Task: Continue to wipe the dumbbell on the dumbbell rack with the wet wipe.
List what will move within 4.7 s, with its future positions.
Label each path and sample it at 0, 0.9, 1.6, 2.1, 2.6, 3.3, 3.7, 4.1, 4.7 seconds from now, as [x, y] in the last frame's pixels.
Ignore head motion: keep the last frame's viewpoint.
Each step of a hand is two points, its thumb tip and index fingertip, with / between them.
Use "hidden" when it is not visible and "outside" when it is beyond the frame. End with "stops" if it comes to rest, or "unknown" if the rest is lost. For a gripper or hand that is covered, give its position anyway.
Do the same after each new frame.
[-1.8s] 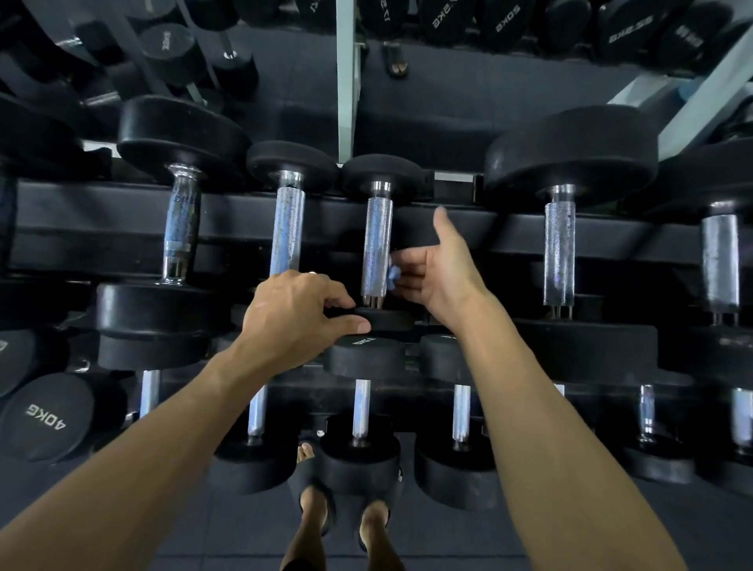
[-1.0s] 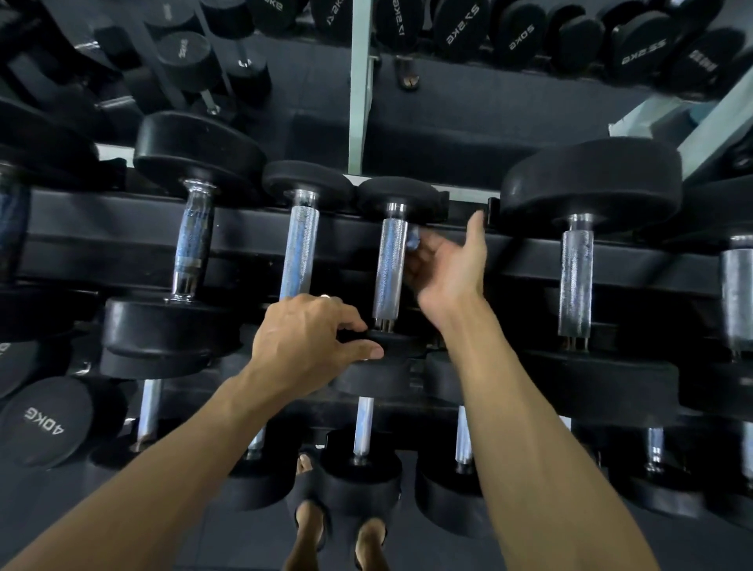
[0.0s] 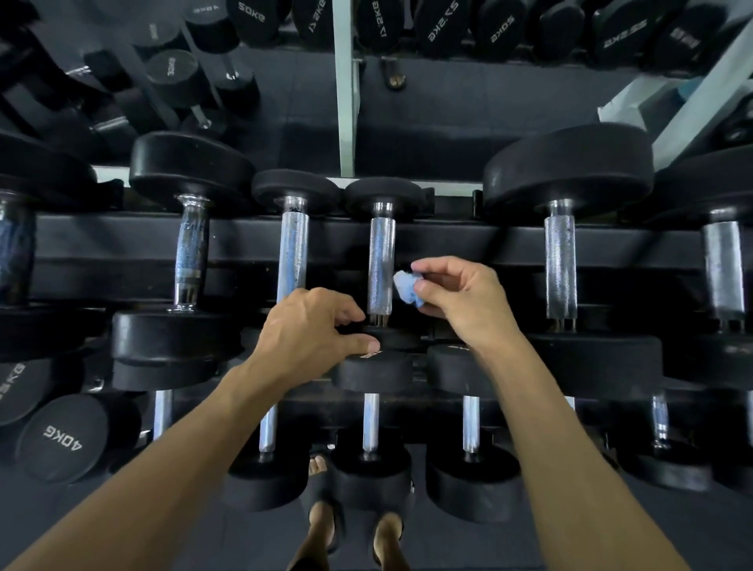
small blue wet wipe: [408, 287] [338, 289] [392, 237] [390, 222] [392, 268] [391, 233] [390, 254] [390, 286] [397, 279]
left hand: [382, 339]/[365, 313] [340, 294]/[334, 282] [396, 233]/[392, 228] [395, 232]/[385, 226] [391, 279]/[390, 264] [396, 245]/[394, 233] [391, 269]/[390, 251] [384, 301]/[390, 283] [391, 290]/[385, 278]
right hand: [414, 284]/[409, 269] [360, 326]/[423, 311] [409, 324]/[438, 318] [409, 327]/[439, 317] [410, 327]/[443, 317] [408, 324]/[451, 316] stops

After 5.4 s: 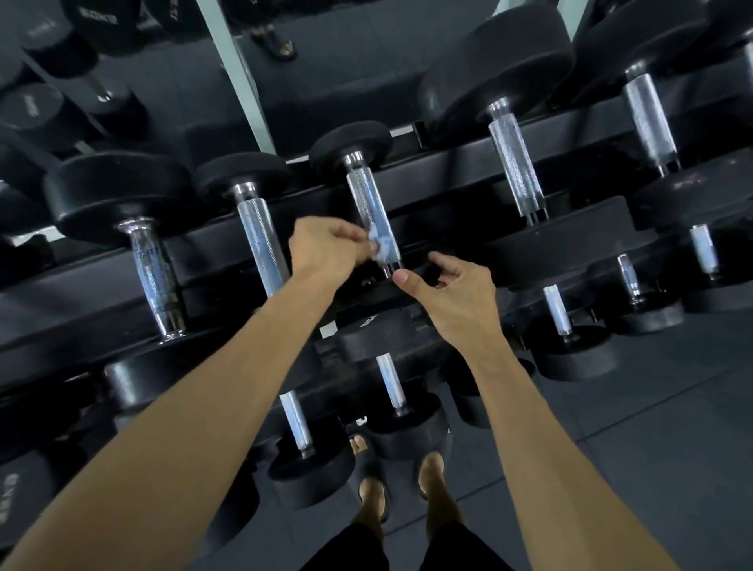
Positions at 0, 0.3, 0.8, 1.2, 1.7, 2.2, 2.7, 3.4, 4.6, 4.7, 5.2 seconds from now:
small blue wet wipe: [381, 246] [388, 261] [371, 239] [358, 218] [340, 172] [349, 195] [362, 215] [358, 192] [378, 237] [383, 261] [362, 209]
left hand: [377, 243]/[367, 236] [380, 272]/[373, 263] [370, 242]/[361, 233] [357, 219]/[350, 210] [342, 183]/[337, 173] [345, 188]/[344, 177] [357, 208]/[357, 200] [348, 191]/[355, 183] [369, 235]/[373, 233] [376, 262]/[376, 259] [340, 207]/[357, 202]
right hand: [392, 268]/[432, 248] [388, 269]/[430, 248] [381, 272]/[425, 251] [372, 275]/[420, 248] [372, 279]/[417, 249] [374, 282]/[410, 253] [373, 282]/[407, 253] [380, 287]/[407, 254] [374, 289]/[406, 256] stops

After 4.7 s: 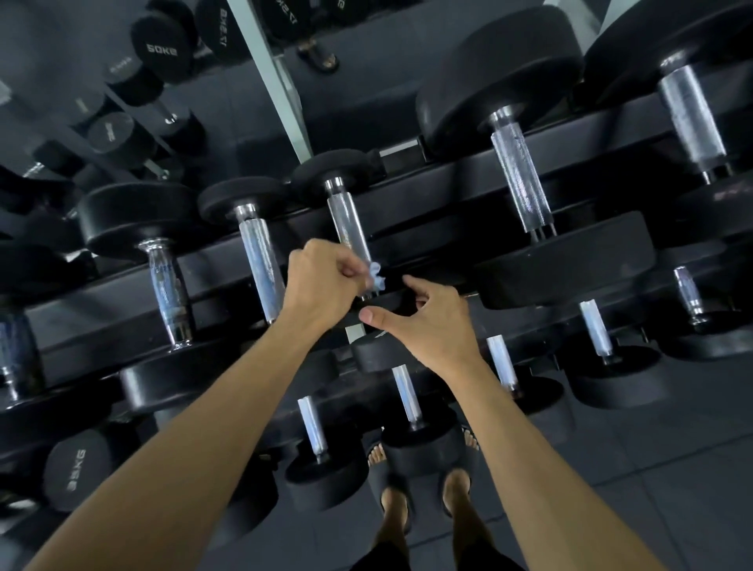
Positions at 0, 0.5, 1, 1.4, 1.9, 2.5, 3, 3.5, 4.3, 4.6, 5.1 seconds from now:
small blue wet wipe: [375, 278] [357, 226] [350, 201] [354, 212] [379, 279] [272, 297] [292, 282] [263, 220] [275, 226] [286, 275] [288, 286]
left hand: [369, 279]/[368, 276] [334, 224]/[352, 219] [329, 205]/[347, 199] [331, 210]/[350, 210] [362, 281]/[375, 284] [259, 302]/[256, 295] [245, 321]/[245, 309] [275, 340]/[262, 329] [275, 338]/[261, 330] [277, 337]/[259, 329] [258, 346]/[242, 338]
right hand: [355, 310]/[402, 272] [362, 311]/[402, 270] [360, 314]/[395, 273] [364, 315]/[395, 275] [364, 316]/[396, 273] [259, 334]/[267, 294] [297, 281]/[285, 276] [264, 220]/[257, 215] [279, 238]/[265, 230] [292, 280]/[278, 277] [296, 282]/[279, 290]

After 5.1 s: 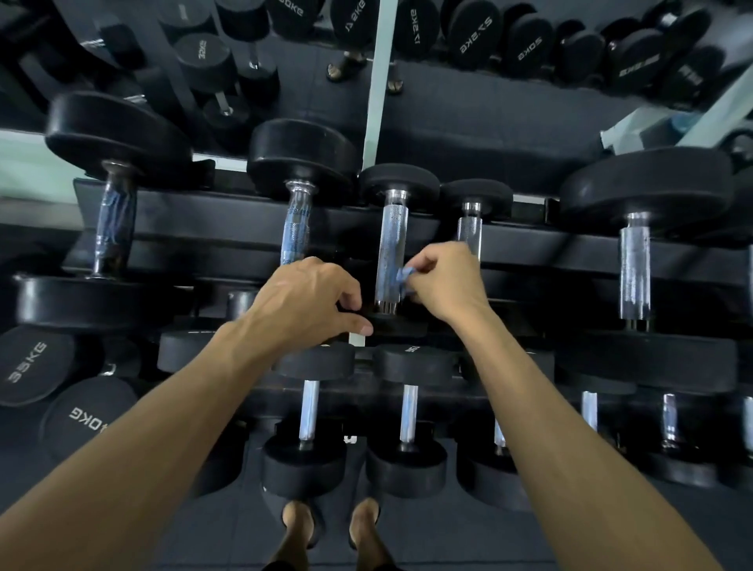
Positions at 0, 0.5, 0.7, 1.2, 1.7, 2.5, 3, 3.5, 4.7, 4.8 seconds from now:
small blue wet wipe: [404, 278] [409, 263] [413, 246] [410, 235] [412, 225] [412, 245] [404, 286] [412, 266] [415, 226] [415, 230]
right hand: [408, 277]/[399, 279] [408, 279]/[403, 269] [413, 263]/[406, 252] [409, 251]/[401, 236] [411, 239]/[399, 225] [414, 270]/[399, 257] [399, 285]/[391, 286] [453, 202]/[392, 247] [468, 180]/[394, 211] [458, 190]/[382, 232]

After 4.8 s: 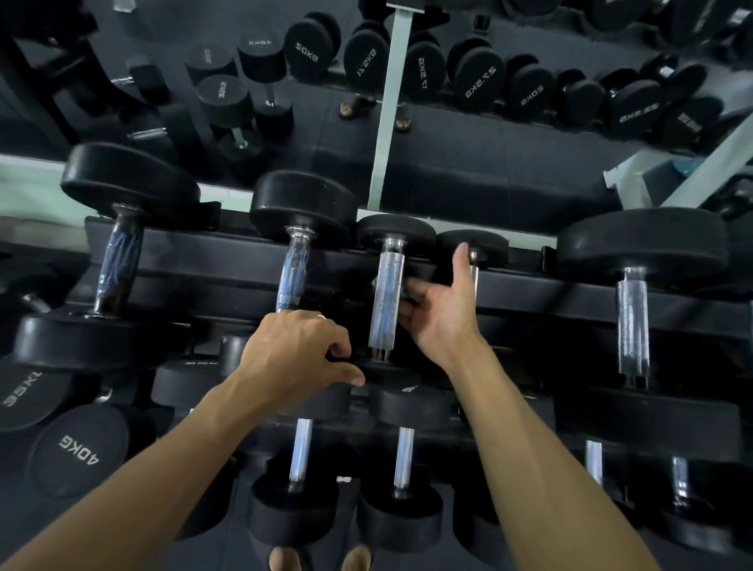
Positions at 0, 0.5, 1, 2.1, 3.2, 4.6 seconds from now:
small blue wet wipe: [410, 277] [408, 294] [405, 311] [420, 325] [373, 301] [373, 284]
left hand: [371, 369]/[346, 347] [372, 368]/[346, 347] [371, 369]/[346, 346] [368, 372]/[346, 346] [364, 302]/[371, 289] [365, 292]/[379, 272]
right hand: [453, 241]/[379, 277] [454, 243]/[373, 286] [431, 246]/[375, 313] [430, 266]/[400, 318] [367, 313]/[371, 311] [365, 351]/[391, 341]

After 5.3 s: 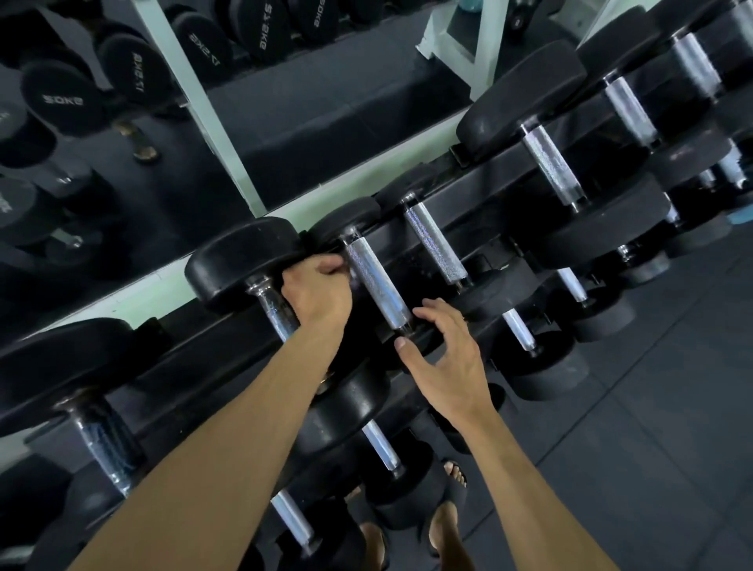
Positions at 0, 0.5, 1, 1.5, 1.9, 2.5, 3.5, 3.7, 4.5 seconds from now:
small blue wet wipe: [357, 284] [358, 287] [361, 295] hidden hidden hidden [364, 296] [354, 279] [360, 264]
left hand: [345, 277]/[349, 259] [352, 290]/[351, 275] [355, 295]/[348, 274] [373, 317]/[368, 299] [380, 332]/[382, 309] [359, 296]/[357, 271] [357, 299]/[356, 278] [348, 279]/[343, 261] [359, 266]/[352, 260]
right hand: [398, 339]/[409, 308] [393, 342]/[417, 297] [380, 352]/[433, 296] [384, 357]/[438, 295] [385, 359]/[435, 297] stops

